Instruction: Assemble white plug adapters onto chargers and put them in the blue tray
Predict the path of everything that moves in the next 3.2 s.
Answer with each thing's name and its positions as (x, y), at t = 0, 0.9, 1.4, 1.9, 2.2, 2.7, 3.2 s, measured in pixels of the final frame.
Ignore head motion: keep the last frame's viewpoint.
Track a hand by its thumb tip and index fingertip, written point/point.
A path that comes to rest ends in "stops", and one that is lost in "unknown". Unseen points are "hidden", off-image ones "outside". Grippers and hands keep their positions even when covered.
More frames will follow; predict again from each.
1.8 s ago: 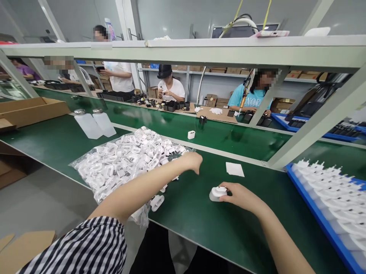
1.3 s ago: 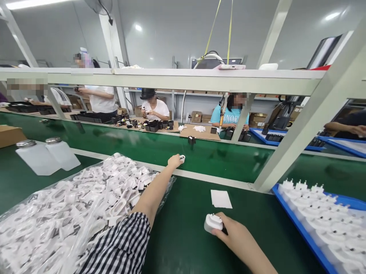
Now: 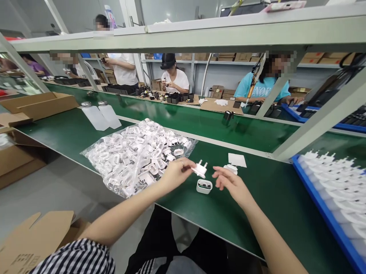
white charger body: (204, 186) (205, 187) (206, 187) (209, 187) (206, 189) (233, 183) (228, 180)
white plug adapter: (200, 170) (205, 183) (206, 183) (209, 184) (208, 185) (235, 179) (230, 177)
left hand: (192, 168)/(195, 167) (204, 191)/(205, 182) (204, 189)/(205, 184) unknown
right hand: (219, 177)/(213, 169) (208, 185)/(206, 184) (209, 185)/(205, 180) (208, 186)/(207, 188) (209, 187)/(207, 188) (238, 186)/(239, 184) (244, 165)/(243, 168)

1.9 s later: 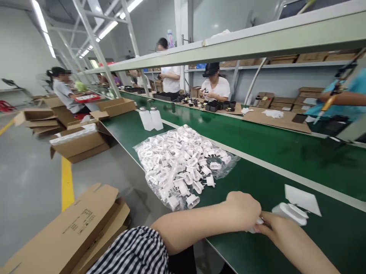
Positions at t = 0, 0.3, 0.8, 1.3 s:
white charger body: (257, 225) (254, 226) (298, 234) (294, 229)
white plug adapter: (259, 221) (258, 222) (303, 230) (297, 224)
right hand: (255, 222)/(253, 224) (257, 224)/(254, 224) (308, 241)/(309, 238) (331, 217)/(326, 221)

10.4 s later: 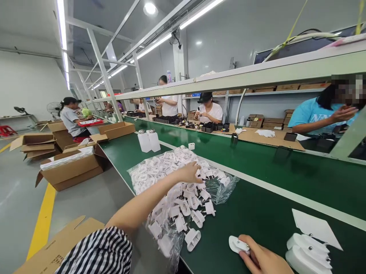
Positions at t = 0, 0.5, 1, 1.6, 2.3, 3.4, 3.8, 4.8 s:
white charger body: (192, 146) (201, 146) (219, 150) (241, 257) (243, 259) (242, 261) (242, 262) (245, 264)
white plug adapter: hidden hidden hidden (246, 245) (245, 251) (243, 256) (245, 259) (247, 263)
left hand: (204, 182)/(201, 166) (200, 149)/(197, 142) (215, 154)/(216, 149) (239, 265)/(237, 237) (238, 261)/(239, 239) (241, 266)/(233, 255) (237, 269)/(226, 255) outside/(229, 264)

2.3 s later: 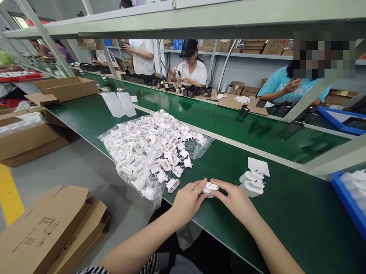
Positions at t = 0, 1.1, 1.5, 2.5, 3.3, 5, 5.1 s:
white charger body: (209, 191) (209, 192) (209, 193) (211, 194) (227, 206) hidden (255, 196)
white charger body: (134, 99) (134, 99) (134, 99) (134, 99) (134, 99) (185, 109) (187, 109)
white plug adapter: (211, 186) (210, 189) (211, 191) (212, 192) (229, 203) hidden hidden
left hand: (206, 193)/(208, 180) (208, 195)/(203, 190) (204, 197)/(198, 191) (207, 202)/(199, 195) (218, 214)/(218, 188) (185, 115)/(183, 111) (187, 114)/(185, 112)
right hand: (212, 189)/(208, 182) (211, 192)/(212, 193) (213, 193)/(211, 193) (212, 193)/(211, 197) (232, 210)/(230, 206) (210, 186)/(205, 176) (211, 190)/(208, 180)

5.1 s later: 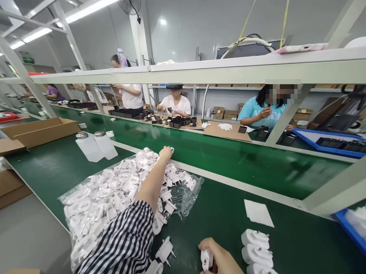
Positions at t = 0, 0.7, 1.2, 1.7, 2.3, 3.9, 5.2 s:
white charger body: (171, 151) outside outside outside outside outside outside
white charger body: (110, 134) (110, 134) (110, 134) (110, 134) (110, 134) (110, 134) (173, 152)
white plug adapter: (206, 258) (210, 255) (203, 259) (202, 254) outside hidden hidden
white plug adapter: hidden hidden hidden hidden hidden (196, 257) (201, 249)
left hand: (173, 152)/(171, 150) outside/(203, 261) outside/(202, 244) outside/(201, 250) outside (179, 250)/(177, 243) (172, 156)/(172, 150)
right hand: (208, 273)/(202, 254) (212, 262)/(207, 251) (205, 267)/(202, 257) (207, 267)/(202, 262) outside (197, 260)/(196, 252) (204, 255)/(202, 248)

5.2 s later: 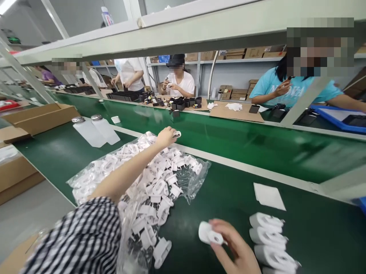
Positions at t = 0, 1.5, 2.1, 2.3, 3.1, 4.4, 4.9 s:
white charger body: (176, 135) hidden hidden outside hidden hidden hidden
white plug adapter: (210, 234) (225, 265) (226, 266) (226, 264) outside hidden hidden
left hand: (175, 139)/(176, 134) (218, 273)/(219, 247) outside/(221, 248) outside/(214, 267) outside unknown
right hand: (213, 240)/(211, 233) (228, 272)/(220, 262) (228, 271)/(226, 273) outside outside unknown

